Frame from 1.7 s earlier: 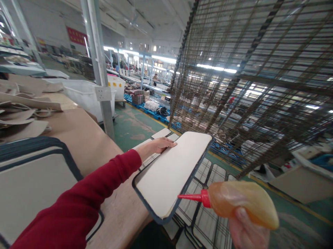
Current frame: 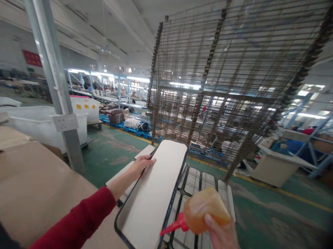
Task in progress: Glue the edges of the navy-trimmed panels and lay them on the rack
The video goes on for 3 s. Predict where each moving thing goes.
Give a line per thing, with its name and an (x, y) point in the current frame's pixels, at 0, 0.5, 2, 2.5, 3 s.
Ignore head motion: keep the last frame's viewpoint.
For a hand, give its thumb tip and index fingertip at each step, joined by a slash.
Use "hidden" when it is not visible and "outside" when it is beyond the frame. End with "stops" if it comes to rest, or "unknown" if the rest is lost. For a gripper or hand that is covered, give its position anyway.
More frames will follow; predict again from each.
glue bottle with red nozzle: (202, 211) (219, 180) hidden (204, 208) (220, 187)
navy-trimmed white panel: (153, 192) (166, 200) (168, 199) (168, 202) (171, 206)
left hand: (161, 163)/(158, 161) (171, 169)/(171, 167) (165, 177)/(168, 169) (167, 179)/(171, 172) (172, 184)/(177, 176)
right hand: (210, 206)/(214, 189) (219, 181)/(231, 174) unknown

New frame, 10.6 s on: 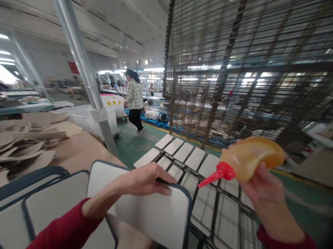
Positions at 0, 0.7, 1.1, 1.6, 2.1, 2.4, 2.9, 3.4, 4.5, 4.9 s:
glue bottle with red nozzle: (250, 159) (271, 170) (267, 169) (264, 170) (267, 170) (272, 173) (269, 172) (261, 174) (264, 182) (266, 185)
navy-trimmed white panel: (142, 206) (183, 204) (180, 203) (176, 205) (169, 203) (165, 204) (160, 208) (155, 210) (154, 201) (152, 199)
left hand: (174, 195)/(179, 194) (227, 224)/(232, 221) (216, 224)/(226, 219) (211, 222)/(221, 218) (204, 204)/(210, 200) (200, 189)/(204, 187) (198, 183)/(197, 185) (191, 178)/(192, 182) (187, 170)/(189, 173) (181, 166)/(185, 169)
right hand: (255, 159)/(244, 147) (285, 174)/(266, 150) (282, 175)/(259, 149) (276, 174)/(251, 148) (277, 173)/(262, 149) (278, 176)/(276, 163) (273, 176)/(278, 167) (263, 177)/(264, 164) (267, 185)/(263, 163) (269, 188)/(265, 165)

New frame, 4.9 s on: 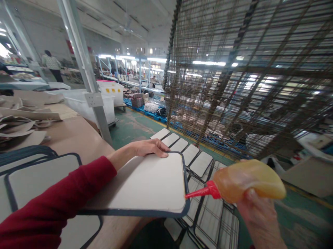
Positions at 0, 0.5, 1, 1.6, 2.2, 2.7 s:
glue bottle with red nozzle: (246, 182) (247, 184) (248, 184) (238, 171) (222, 165) (214, 167)
navy-trimmed white panel: (135, 185) (131, 187) (142, 186) (146, 186) (141, 192) (140, 195)
left hand: (169, 158)/(172, 161) (162, 151)/(168, 152) (162, 148)/(161, 148) (160, 147)/(159, 148) (157, 149)/(155, 150) (155, 149)/(154, 151)
right hand: (247, 185)/(249, 164) (243, 185)/(252, 175) (241, 184)/(252, 180) (233, 171)/(249, 167) (221, 164)/(232, 155) (213, 166)/(220, 158)

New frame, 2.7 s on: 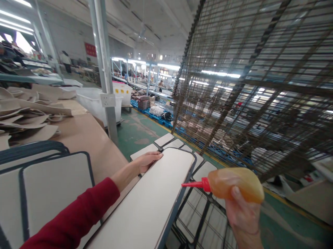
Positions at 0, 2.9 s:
glue bottle with red nozzle: (232, 185) (233, 207)
navy-trimmed white panel: (148, 204) (156, 189)
left hand: (166, 156)/(164, 158) (160, 142)/(163, 145)
right hand: (232, 184)/(239, 175) (223, 216)/(225, 216)

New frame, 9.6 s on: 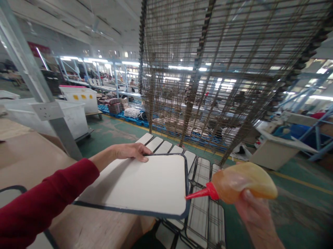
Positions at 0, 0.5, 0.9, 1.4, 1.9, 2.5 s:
glue bottle with red nozzle: (241, 183) (240, 183) (241, 184) (237, 182) (230, 176) (221, 174)
navy-trimmed white panel: (138, 185) (135, 182) (136, 182) (139, 183) (144, 183) (143, 185)
left hand: (148, 162)/(156, 158) (147, 161)/(153, 164) (146, 159)/(152, 161) (147, 159)/(153, 159) (148, 162)/(153, 162) (146, 162)/(151, 164)
right hand: (241, 185)/(243, 164) (240, 185)/(244, 171) (240, 186)/(246, 175) (234, 180)/(246, 172) (226, 174)/(239, 169) (218, 172)/(227, 167)

